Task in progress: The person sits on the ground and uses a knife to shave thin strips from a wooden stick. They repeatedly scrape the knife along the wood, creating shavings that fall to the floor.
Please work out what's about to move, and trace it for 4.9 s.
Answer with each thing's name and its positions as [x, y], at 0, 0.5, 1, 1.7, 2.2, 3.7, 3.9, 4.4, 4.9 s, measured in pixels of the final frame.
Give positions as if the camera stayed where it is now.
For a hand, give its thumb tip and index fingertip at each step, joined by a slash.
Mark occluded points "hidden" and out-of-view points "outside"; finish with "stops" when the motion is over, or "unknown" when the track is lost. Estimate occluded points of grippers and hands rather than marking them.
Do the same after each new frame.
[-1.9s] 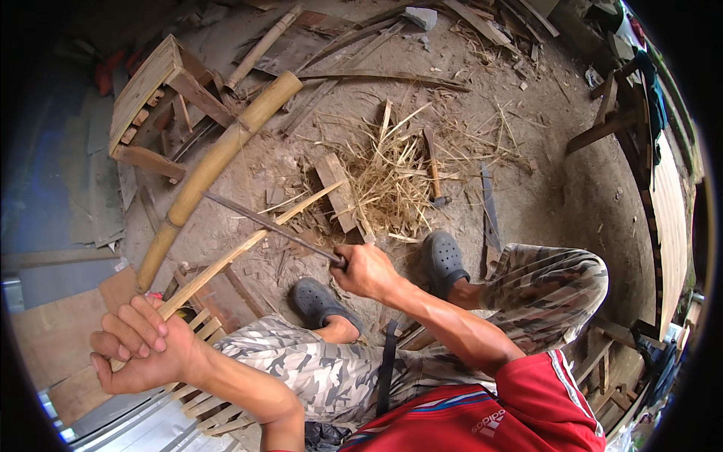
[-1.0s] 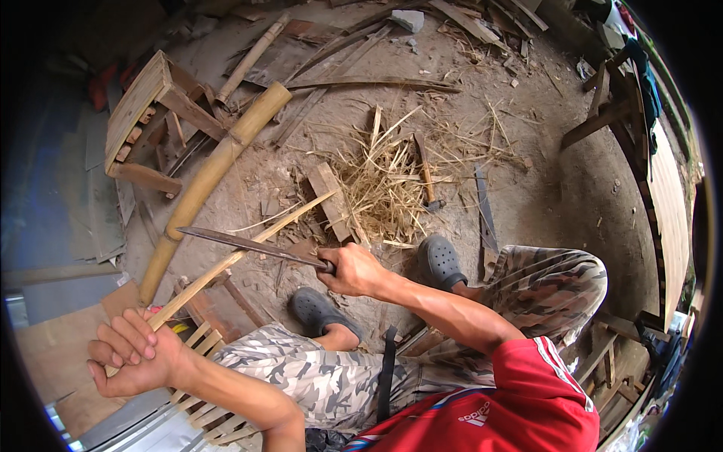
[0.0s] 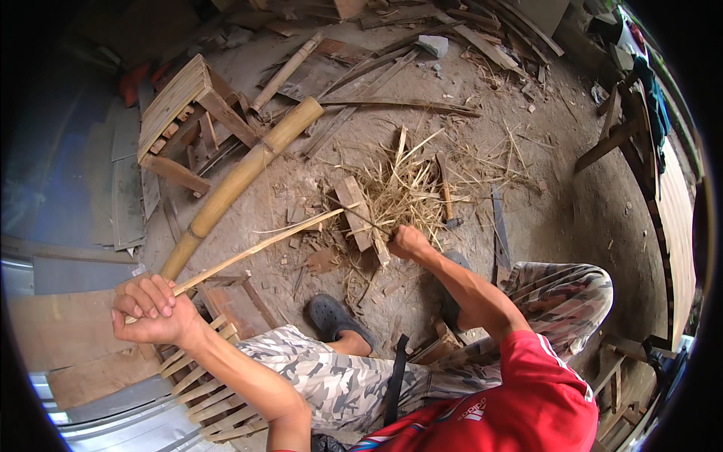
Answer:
flat pale bamboo strip: [251, 251] [265, 241] [268, 237] [264, 244] [258, 248] [257, 258] [260, 255] [263, 254] [268, 252]
long dark machete knife: [361, 218] [335, 223] [377, 216] [353, 212] [365, 214] [299, 235] [304, 224] [275, 257] [333, 227]
left hand: [111, 302]/[141, 313] [103, 309]/[139, 311] [103, 308]/[136, 313] [109, 306]/[136, 311] [114, 310]/[142, 318] [122, 312]/[150, 322] [123, 313]/[153, 326] [120, 316]/[150, 330] [119, 317]/[153, 334]
right hand: [398, 243]/[401, 242] [357, 261]/[363, 261] [390, 248]/[399, 249] [378, 236]/[384, 240] [385, 241]/[391, 242] [340, 269]/[348, 264] [341, 265]/[348, 262] [334, 281]/[339, 276] [362, 259]/[369, 259]

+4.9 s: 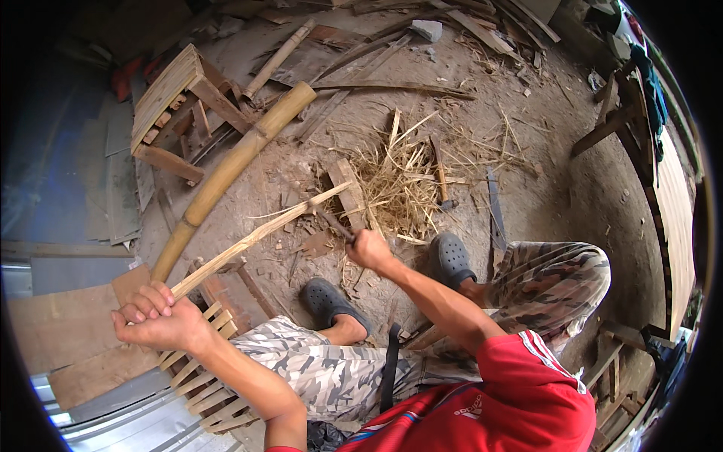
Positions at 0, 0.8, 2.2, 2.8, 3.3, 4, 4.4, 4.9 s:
flat pale bamboo strip: [255, 235] [215, 248] [271, 256] [273, 253] [272, 252] [271, 246] [267, 243] [262, 245]
long dark machete knife: [323, 212] [334, 190] [253, 275] [297, 231] [326, 217] [347, 208] [346, 209] [370, 209]
left hand: [110, 307]/[143, 322] [107, 326]/[131, 286] [139, 352]/[170, 345] [135, 344]/[167, 336] [133, 336]/[160, 332] [130, 338]/[156, 336] [124, 331]/[148, 332] [125, 327]/[149, 326]
right hand: [353, 244]/[359, 243] [379, 217]/[395, 207] [329, 301]/[338, 292] [346, 265]/[352, 262] [361, 251]/[361, 246] [376, 240]/[379, 238] [377, 234]/[381, 236] [387, 232]/[390, 232]

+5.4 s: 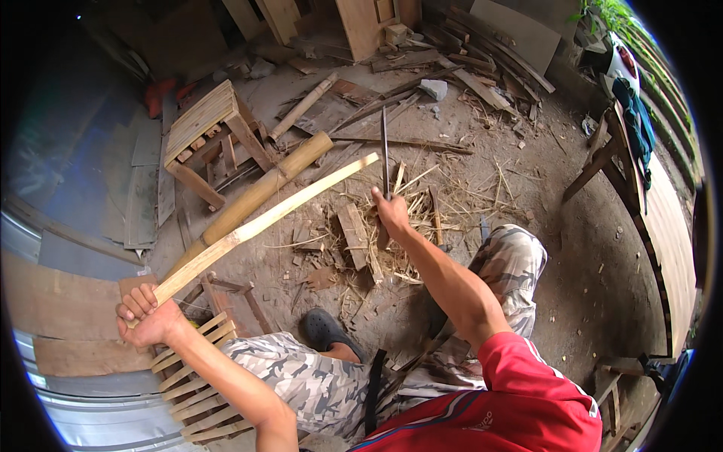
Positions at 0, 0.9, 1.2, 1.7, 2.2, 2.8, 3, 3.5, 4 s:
flat pale bamboo strip: [251, 228] [344, 176] [325, 193] [252, 205] [245, 234] [254, 253] [256, 254] stops
long dark machete knife: [385, 164] [369, 100] [344, 117] [398, 113] [334, 174] [312, 244] [322, 240] [314, 248] [278, 259]
left hand: [116, 315]/[134, 317] [301, 137]/[303, 128] [300, 118]/[320, 110] [160, 187]/[183, 151] [177, 236]/[195, 226] [205, 252]/[219, 264] [203, 256]/[218, 268] [204, 257]/[217, 268] [201, 259]/[210, 272]
right hand: [373, 190]/[376, 206] [346, 140]/[348, 141] [327, 166]/[328, 168] [377, 124]/[380, 133] [343, 216]/[356, 220] [333, 274]/[338, 274] [342, 269]/[347, 270] [336, 276]/[342, 273] [317, 285]/[320, 279]

